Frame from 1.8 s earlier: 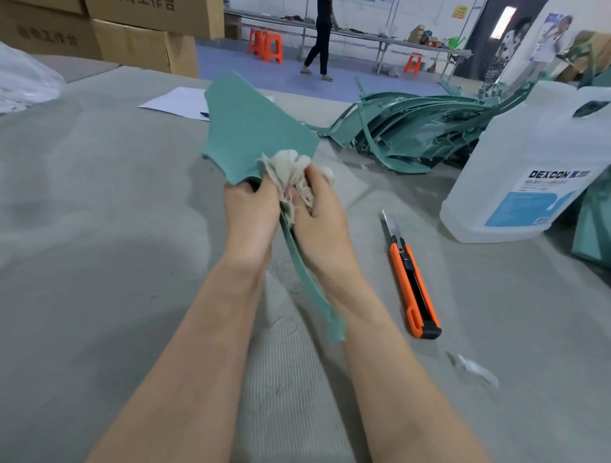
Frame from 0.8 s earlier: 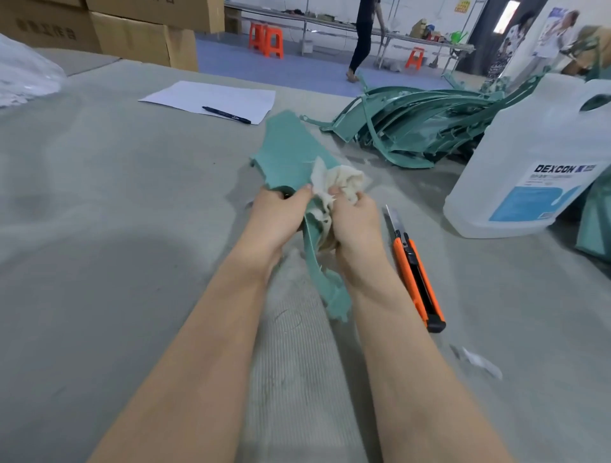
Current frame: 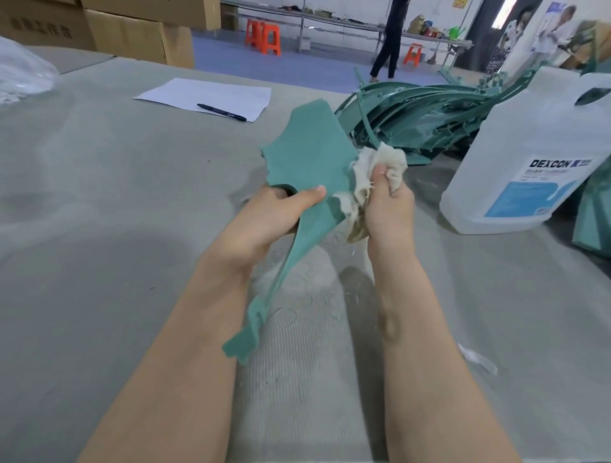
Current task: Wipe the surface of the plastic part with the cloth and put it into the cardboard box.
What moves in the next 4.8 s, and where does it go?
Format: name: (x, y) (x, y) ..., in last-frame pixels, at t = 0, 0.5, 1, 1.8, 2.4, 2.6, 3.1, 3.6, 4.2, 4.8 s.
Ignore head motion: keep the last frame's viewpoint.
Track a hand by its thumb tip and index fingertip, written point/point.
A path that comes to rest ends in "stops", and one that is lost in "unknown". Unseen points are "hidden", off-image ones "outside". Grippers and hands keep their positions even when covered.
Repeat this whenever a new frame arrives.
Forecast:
green plastic part with long curved arm: (313, 167) (299, 188) (303, 184) (307, 194) (311, 157) (320, 158) (307, 174) (314, 189) (273, 145) (293, 176)
off-white cloth: (372, 179) (352, 207) (349, 220) (356, 221) (336, 219) (345, 213) (373, 188) (365, 170) (271, 166) (357, 186)
left hand: (323, 189)/(325, 192) (304, 172)/(301, 178) (315, 198)/(310, 196) (319, 203)/(326, 193) (296, 168)/(299, 159) (300, 167)/(301, 158) (289, 162)/(294, 158) (297, 143)/(328, 151) (242, 133)/(290, 144) (264, 141)/(285, 143)
right hand: (376, 167)/(361, 185) (344, 187)/(333, 188) (351, 181)/(338, 197) (345, 176)/(339, 186) (345, 177)/(344, 187) (357, 171)/(365, 174) (401, 154)/(413, 156) (356, 182)/(363, 171) (265, 196)/(266, 155) (355, 157)/(337, 171)

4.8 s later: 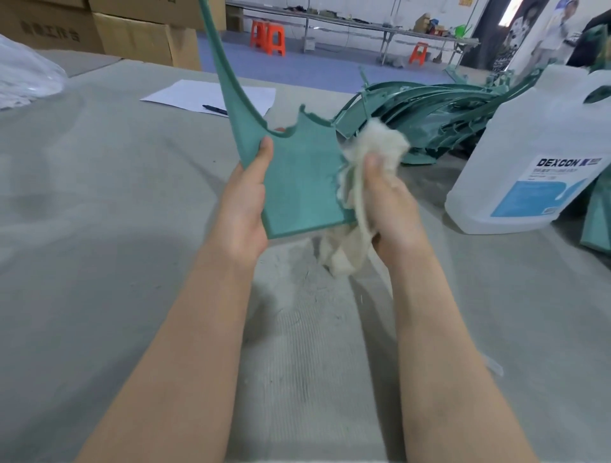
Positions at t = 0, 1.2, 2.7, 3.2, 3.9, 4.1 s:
green plastic part with long curved arm: (298, 177) (312, 167) (314, 167) (320, 166) (311, 161) (283, 142)
off-white cloth: (361, 186) (358, 203) (354, 197) (358, 202) (368, 203) (333, 200)
left hand: (269, 142)/(289, 144) (304, 172)/(304, 159) (309, 169)/(310, 162) (313, 170)/(312, 161) (300, 160)/(301, 155) (278, 152)/(291, 147)
right hand: (359, 157)/(342, 171) (355, 183)/(356, 181) (364, 183)/(356, 184) (364, 178)/(349, 192) (398, 169)/(373, 175) (332, 173)/(325, 180)

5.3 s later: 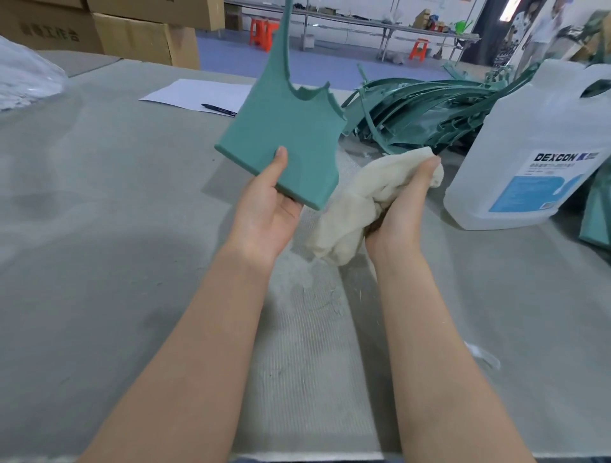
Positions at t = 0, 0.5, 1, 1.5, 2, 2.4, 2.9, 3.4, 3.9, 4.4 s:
green plastic part with long curved arm: (284, 134) (286, 118) (298, 157) (281, 145) (282, 123) (323, 167) (275, 146) (330, 164) (312, 164) (310, 167)
off-white cloth: (368, 200) (337, 180) (362, 196) (378, 168) (289, 161) (396, 157) (329, 170) (402, 170) (379, 171) (379, 171)
left hand: (287, 150)/(298, 143) (294, 149)/(319, 143) (278, 135)/(309, 140) (277, 151)/(289, 148) (257, 136)/(308, 134) (301, 153)/(319, 156) (281, 150)/(297, 146) (327, 165)/(335, 160) (310, 164)/(314, 158) (303, 168)/(305, 161)
right hand: (424, 159)/(379, 160) (334, 164)/(333, 165) (361, 156)/(360, 179) (410, 143)/(392, 134) (279, 189)/(292, 182) (391, 167)/(400, 162) (325, 179)/(320, 169) (393, 168)/(389, 167) (364, 168)/(358, 160) (364, 163)/(357, 157)

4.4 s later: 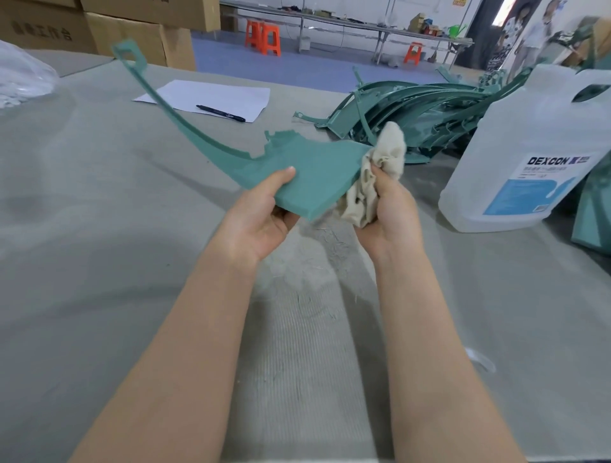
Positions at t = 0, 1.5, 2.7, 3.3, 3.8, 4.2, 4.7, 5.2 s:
green plastic part with long curved arm: (305, 170) (358, 106) (300, 108) (329, 103) (346, 157) (323, 183) (322, 176) (307, 140)
off-white cloth: (374, 174) (343, 207) (327, 189) (332, 178) (395, 187) (376, 182) (380, 171) (345, 195)
left hand: (298, 171)/(300, 164) (328, 160)/(326, 151) (301, 170)/(309, 148) (306, 172)/(315, 151) (317, 194)/(331, 177) (258, 152)/(272, 138) (222, 159)/(236, 172) (331, 159)/(330, 154)
right hand: (360, 165)/(352, 160) (347, 187)/(336, 191) (324, 189)/(323, 183) (324, 185)/(327, 191) (400, 183)/(391, 185) (369, 178)/(373, 169) (371, 172)/(382, 160) (342, 176)/(348, 176)

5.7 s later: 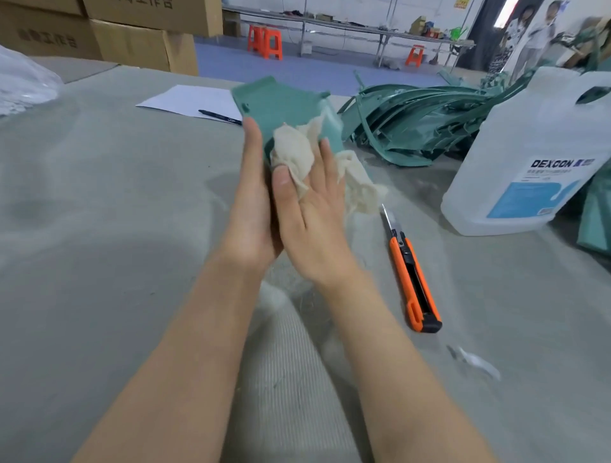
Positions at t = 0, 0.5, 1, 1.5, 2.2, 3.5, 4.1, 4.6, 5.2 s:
green plastic part with long curved arm: (286, 116) (298, 117) (289, 145) (310, 145) (281, 149) (219, 178) stops
off-white cloth: (310, 160) (317, 159) (407, 160) (360, 201) (389, 207) (380, 193) (384, 196) (374, 225) (376, 228)
left hand: (263, 128)/(323, 131) (269, 132)/(326, 124) (255, 139)/(278, 133) (312, 161)/(317, 151) (273, 149)/(277, 136) (142, 145)/(171, 189) (149, 153)/(171, 194) (150, 144)/(172, 191) (146, 147)/(173, 188)
right hand: (275, 172)/(286, 133) (284, 164)/(292, 131) (415, 162)/(416, 153) (371, 178)/(357, 177) (416, 181)/(400, 177) (391, 168)/(379, 170) (428, 149)/(380, 169) (383, 177)/(384, 191) (407, 171)/(390, 193)

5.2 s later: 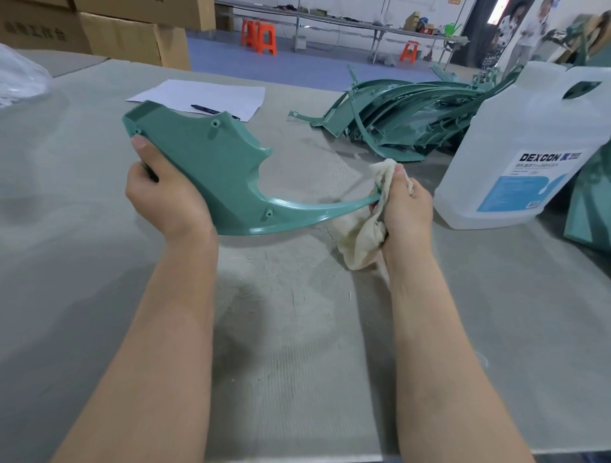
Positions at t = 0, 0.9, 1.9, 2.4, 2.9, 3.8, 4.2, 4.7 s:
green plastic part with long curved arm: (215, 172) (195, 173) (256, 158) (266, 160) (277, 161) (296, 109) (305, 137) (256, 133)
off-white cloth: (368, 221) (359, 224) (406, 205) (234, 172) (317, 164) (298, 158) (282, 166) (305, 168)
left hand: (137, 141)/(164, 182) (121, 147)/(152, 188) (222, 136)/(244, 129) unknown
right hand: (399, 165)/(382, 187) (384, 159)/(360, 188) (448, 177)/(439, 175) (231, 183)/(250, 142) (317, 177)/(322, 142) (291, 172)/(308, 146) (280, 195)/(290, 133) (300, 198)/(325, 151)

